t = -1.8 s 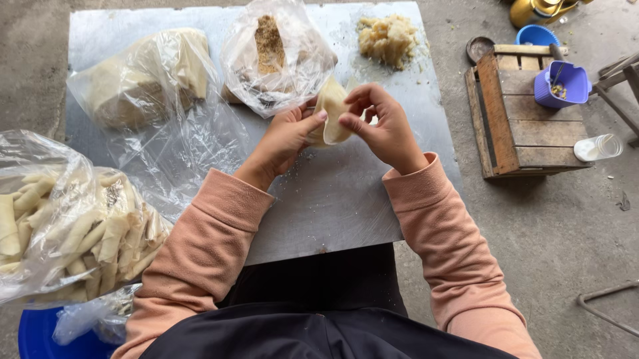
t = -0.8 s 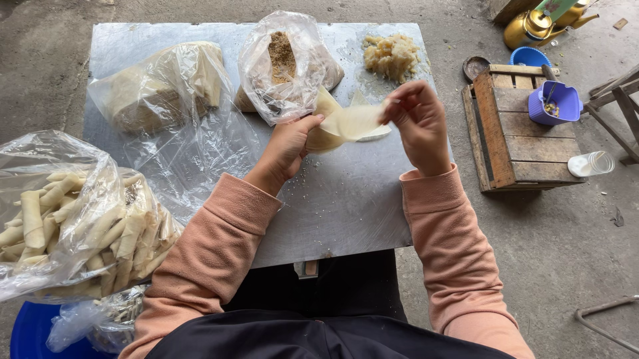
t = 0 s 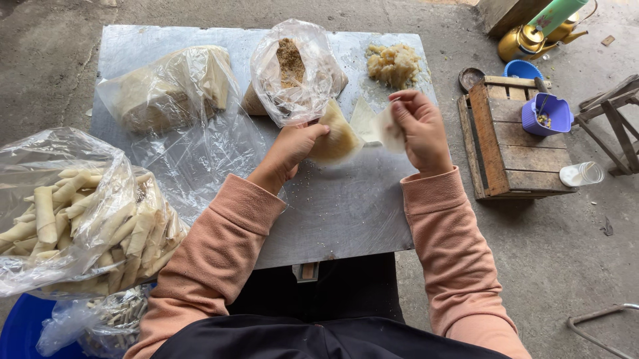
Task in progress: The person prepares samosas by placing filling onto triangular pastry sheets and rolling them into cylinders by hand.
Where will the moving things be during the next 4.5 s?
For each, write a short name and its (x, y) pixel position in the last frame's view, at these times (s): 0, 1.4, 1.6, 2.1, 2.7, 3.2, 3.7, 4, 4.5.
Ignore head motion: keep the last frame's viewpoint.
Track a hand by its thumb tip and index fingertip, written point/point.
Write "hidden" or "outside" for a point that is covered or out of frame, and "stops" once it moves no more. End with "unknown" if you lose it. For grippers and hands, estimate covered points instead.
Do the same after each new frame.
stack of triangular pastry sheets: (334, 138) (324, 145) (324, 145) (332, 138) (334, 139) (332, 139) (337, 139) (340, 136) (339, 141)
triangular pastry sheet: (390, 128) (362, 126) (360, 124) (374, 126) (374, 126) hidden hidden hidden hidden
triangular pastry sheet: hidden hidden hidden hidden (411, 98) (367, 128) (366, 116) stops
left hand: (326, 128)/(328, 122) (319, 134)/(320, 131) (319, 133)/(322, 130) (332, 131)/(336, 124) (327, 131)/(331, 124) (329, 130)/(331, 123) (328, 120)/(337, 124) (329, 135)/(341, 123) (340, 141)/(344, 127)
right hand: (397, 103)/(393, 100) (362, 150)/(363, 144) (360, 147)/(361, 141) (337, 171)/(341, 151) (404, 103)/(398, 99) (374, 141)/(369, 137) (351, 172)/(352, 147) (352, 159)/(350, 149) (348, 161)/(350, 137)

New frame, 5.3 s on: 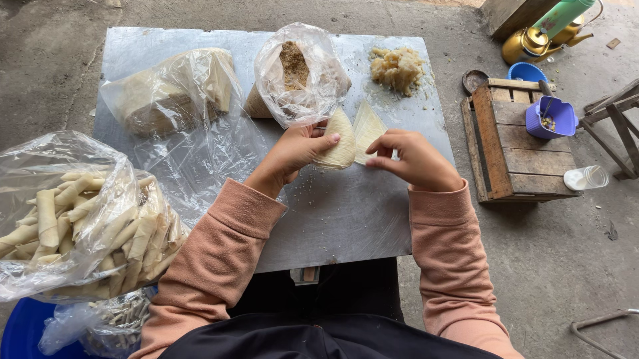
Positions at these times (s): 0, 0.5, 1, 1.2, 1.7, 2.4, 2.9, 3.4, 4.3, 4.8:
left hand: (338, 136)/(338, 124) (338, 137)/(337, 123) (338, 138)/(338, 123) (339, 138)/(338, 123) (337, 136)/(338, 125) (337, 137)/(339, 127) (337, 135)/(341, 125) (347, 148)/(348, 123) (329, 146)/(339, 122) (334, 145)/(340, 122)
right hand: (372, 163)/(372, 154) (393, 153)/(398, 149) (391, 149)/(397, 148) (386, 156)/(398, 145) (359, 164)/(358, 157) (364, 163)/(362, 157) (355, 168)/(361, 145) (348, 158)/(354, 146) (379, 160)/(371, 156) (366, 167)/(377, 141)

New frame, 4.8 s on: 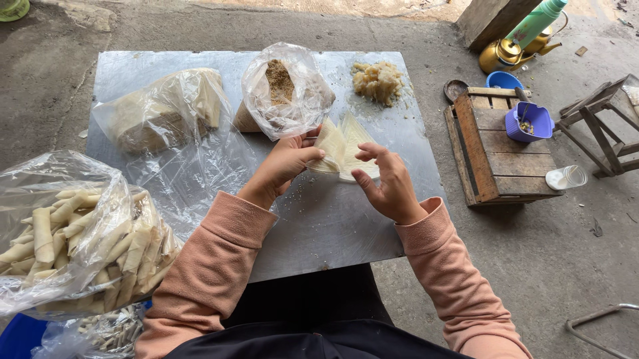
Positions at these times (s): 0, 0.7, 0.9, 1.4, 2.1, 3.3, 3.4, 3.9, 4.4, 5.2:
stack of triangular pastry sheets: (329, 149) (339, 163) (336, 153) (326, 145) (345, 162) (334, 154) (341, 160) (348, 157) (344, 163) (348, 166)
triangular pastry sheet: hidden hidden hidden hidden hidden hidden hidden hidden (369, 151) (363, 173)
left hand: (322, 153)/(327, 131) (338, 163)/(340, 139) (329, 155)/(333, 132) (322, 144)/(328, 126) (342, 165)/(346, 136) (329, 147)/(332, 131) (333, 153)/(335, 136) (347, 163)/(346, 143) (339, 157)/(339, 137) (347, 161)/(344, 136)
right hand: (353, 172)/(362, 148) (349, 171)/(350, 162) (379, 148)/(376, 136) (365, 176)/(357, 168) (356, 167)/(355, 153) (353, 189)/(360, 163) (350, 185)/(363, 158) (351, 177)/(358, 156) (379, 150)/(376, 142) (353, 185)/(362, 155)

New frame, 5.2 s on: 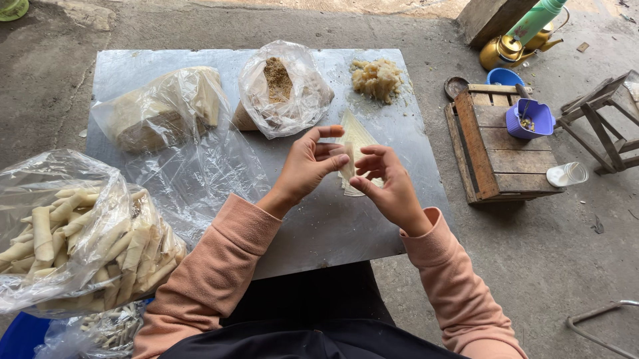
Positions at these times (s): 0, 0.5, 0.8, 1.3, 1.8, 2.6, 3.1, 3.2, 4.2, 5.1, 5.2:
stack of triangular pastry sheets: (346, 163) (338, 151) (339, 153) hidden hidden hidden hidden hidden hidden hidden hidden
triangular pastry sheet: hidden hidden hidden (365, 167) (366, 181) (376, 181) stops
left hand: (346, 158)/(343, 132) (332, 145)/(328, 124) (333, 145)/(329, 124) (358, 166)/(359, 140) (363, 194)/(358, 162) (359, 182)/(353, 153) (364, 211)/(368, 176) (365, 211)/(367, 178) (370, 213)/(372, 176) (369, 214)/(368, 169) (369, 214)/(367, 169)
right hand: (352, 181)/(361, 151) (379, 155)/(377, 150) (368, 189)/(359, 181) (381, 166)/(366, 162) (371, 177)/(373, 160) (398, 109)/(382, 99) (392, 168)/(367, 161) (394, 162)/(367, 159) (407, 111)/(365, 109) (394, 140)/(365, 134) (393, 139)/(363, 132)

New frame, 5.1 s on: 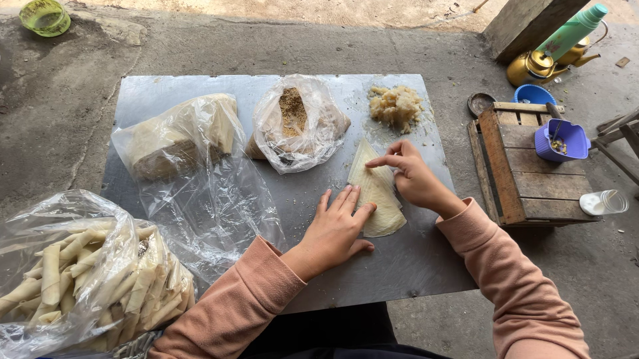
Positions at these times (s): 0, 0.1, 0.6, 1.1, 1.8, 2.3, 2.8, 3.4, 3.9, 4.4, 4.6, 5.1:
left hand: (371, 250)/(372, 203) (372, 250)/(371, 203) (371, 249)/(372, 203) (373, 250)/(372, 203) (372, 250)/(371, 204) (371, 249)/(372, 203) (372, 249)/(372, 202) (372, 248)/(372, 203) (370, 249)/(371, 204) (367, 228)/(366, 193) (369, 226)/(371, 200) (373, 233)/(371, 208)
right hand: (402, 171)/(370, 166) (401, 171)/(369, 163) (410, 143)/(379, 133) (423, 140)/(396, 128) (406, 156)/(373, 152) (395, 133)/(364, 129) (398, 146)/(364, 143) (411, 162)/(378, 150) (421, 191)/(394, 181) (417, 229)/(386, 216) (420, 237)/(402, 223) (319, 157)/(321, 125)

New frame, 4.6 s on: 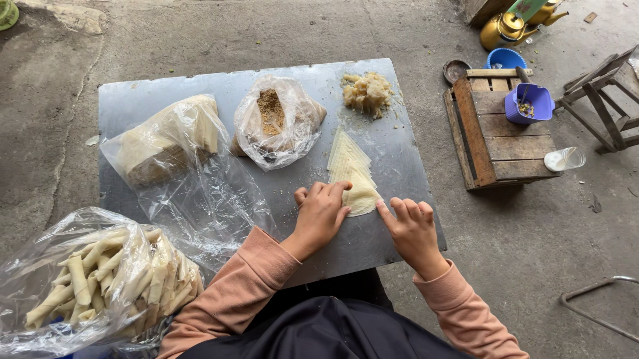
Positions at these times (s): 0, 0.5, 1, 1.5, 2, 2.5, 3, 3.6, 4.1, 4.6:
triangular pastry sheet: (360, 197) (355, 206) (330, 221) (320, 233) stops
small clear plastic spoon: hidden hidden (278, 113) (281, 110) (316, 117) (341, 231) (338, 243) (321, 131) hidden hidden
left hand: (350, 209)/(350, 186) (354, 215)/(350, 193) (321, 234)/(314, 203) (306, 243)/(297, 216) (305, 243)/(295, 217) (304, 244)/(295, 217) (304, 242)/(296, 218) (305, 243)/(300, 218) (314, 240)/(307, 216) (314, 240)/(308, 215)
right hand: (395, 215)/(379, 203) (300, 154)/(299, 124) (285, 115)/(284, 108) (299, 108)/(289, 107) (355, 120)/(343, 117) (368, 229)/(359, 226) (371, 246)/(355, 245) (345, 139)/(336, 129) (338, 222)/(342, 209) (330, 243)/(331, 234)

